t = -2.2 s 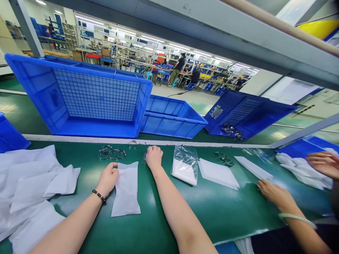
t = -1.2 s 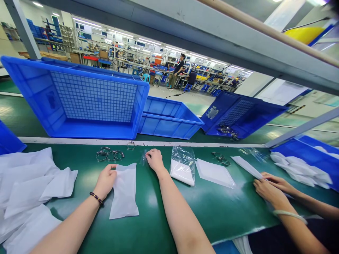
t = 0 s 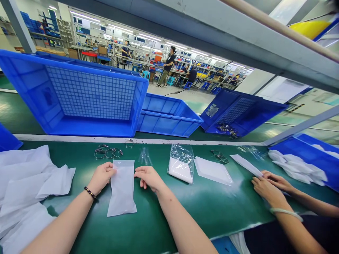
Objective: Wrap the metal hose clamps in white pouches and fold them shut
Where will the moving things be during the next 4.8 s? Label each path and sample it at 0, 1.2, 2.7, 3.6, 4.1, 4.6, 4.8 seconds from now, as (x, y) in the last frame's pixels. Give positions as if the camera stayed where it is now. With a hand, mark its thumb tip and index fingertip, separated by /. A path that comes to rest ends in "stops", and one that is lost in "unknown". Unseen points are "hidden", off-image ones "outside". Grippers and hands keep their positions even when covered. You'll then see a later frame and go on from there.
left hand: (118, 171)/(115, 172) (120, 173)/(114, 173) (106, 189)/(110, 194) (106, 189)/(110, 195) (111, 194)/(109, 193) (109, 199)/(109, 193) (108, 199)/(109, 192)
right hand: (135, 173)/(136, 172) (132, 170)/(137, 173) (138, 192)/(133, 196) (137, 193)/(131, 197) (135, 196)/(131, 196) (135, 195)/(135, 193) (134, 196)/(135, 191)

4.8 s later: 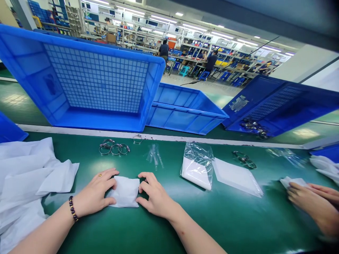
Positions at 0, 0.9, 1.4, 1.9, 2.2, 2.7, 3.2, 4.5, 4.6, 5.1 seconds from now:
white pouch: (61, 178) (61, 178) (61, 178) (61, 178) (61, 178) (61, 178) (61, 178) (61, 178) (61, 178) (48, 189)
left hand: (112, 199)/(112, 193) (116, 199)/(113, 192) (125, 200)/(116, 191) (120, 200)/(115, 191) (115, 198)/(114, 192) (109, 193)/(114, 190) (108, 193)/(115, 190) (113, 194)/(118, 178) (114, 191)/(119, 174) (94, 182)/(91, 166)
right hand: (141, 199)/(142, 194) (140, 199)/(135, 179) (132, 202)/(131, 177) (132, 198)/(131, 173) (137, 199)/(134, 173) (145, 198)/(134, 176) (144, 196)/(134, 176) (135, 206)/(129, 184) (131, 211)/(129, 192) (132, 214)/(129, 185)

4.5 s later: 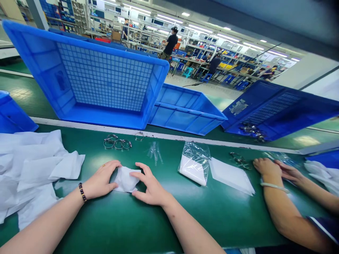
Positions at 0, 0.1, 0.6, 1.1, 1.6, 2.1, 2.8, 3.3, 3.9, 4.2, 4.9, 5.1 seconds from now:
white pouch: (127, 180) (126, 180) (128, 181) (132, 195) (151, 205) stops
white pouch: (69, 167) (69, 167) (59, 174) (114, 187) (132, 196) stops
white pouch: (37, 205) (37, 205) (37, 205) (37, 205) (47, 220) (111, 236) (113, 241) stops
white pouch: hidden hidden (29, 181) (29, 181) (18, 196) (119, 185) (111, 189) stops
white pouch: hidden hidden hidden hidden hidden hidden (54, 182) (89, 191) (104, 206) stops
white pouch: hidden hidden hidden hidden hidden (9, 216) (22, 203) (49, 209) (56, 230) stops
white pouch: hidden hidden outside outside outside outside outside outside outside (84, 227) (89, 224) (89, 224)
white pouch: hidden hidden hidden hidden hidden hidden hidden hidden hidden hidden (80, 171) (93, 173)
white pouch: hidden hidden hidden hidden hidden hidden hidden hidden hidden outside (49, 190) (61, 194)
left hand: (115, 183)/(121, 169) (116, 180)/(121, 166) (99, 171)/(97, 156) (126, 216)/(123, 187) (58, 190)/(47, 176) (120, 210)/(116, 182) (48, 188)/(40, 174) (89, 207)/(87, 183) (7, 231)/outside (71, 224)/(62, 195) (82, 186)/(81, 175) (67, 165)/(60, 152)
right hand: (135, 194)/(130, 175) (132, 198)/(131, 182) (132, 201)/(130, 175) (137, 195)/(133, 177) (147, 178)/(144, 170) (149, 176)/(146, 168) (146, 179)/(145, 170) (144, 182)/(143, 174) (144, 182)/(142, 175) (145, 181)/(144, 174) (143, 181)/(142, 176) (144, 178)/(143, 173)

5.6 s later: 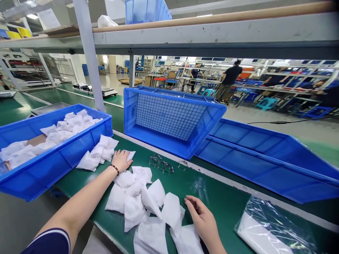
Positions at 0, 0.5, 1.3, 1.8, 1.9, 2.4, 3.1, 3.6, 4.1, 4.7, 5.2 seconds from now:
white pouch: (127, 156) (122, 150) (133, 163) stops
white pouch: (111, 144) (113, 144) (137, 151) stops
white pouch: hidden hidden (113, 143) (122, 142) (128, 144) (132, 142) stops
white pouch: hidden (91, 152) (91, 152) (91, 152) (91, 152) (89, 154) (97, 150) (105, 151) (107, 146) (119, 141) (118, 141)
left hand: (132, 160)/(129, 153) (125, 153)/(122, 149) (117, 153)/(114, 149) (124, 149)/(122, 145) (123, 150)/(123, 144) (107, 155)/(108, 152) (113, 153)/(111, 147) (110, 155)/(106, 146) (117, 149)/(116, 143) (120, 147)/(120, 138) (120, 148)/(120, 138)

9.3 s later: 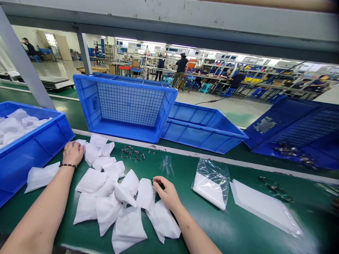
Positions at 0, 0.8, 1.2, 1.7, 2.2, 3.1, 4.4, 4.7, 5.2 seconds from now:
white pouch: (98, 140) (98, 140) (98, 140) (98, 140) (98, 140) (98, 140) (98, 140) (98, 140) (90, 138)
white pouch: (81, 143) (79, 143) (79, 144) (78, 149) (77, 147) (75, 148) (77, 145) (77, 140) (75, 140)
left hand: (83, 146)/(82, 145) (84, 146)/(79, 141) (81, 147)/(79, 141) (79, 149)/(80, 150) (78, 153)/(80, 147) (76, 161)/(78, 148) (80, 157)/(84, 148) (88, 147)/(93, 139) (94, 146)/(98, 139)

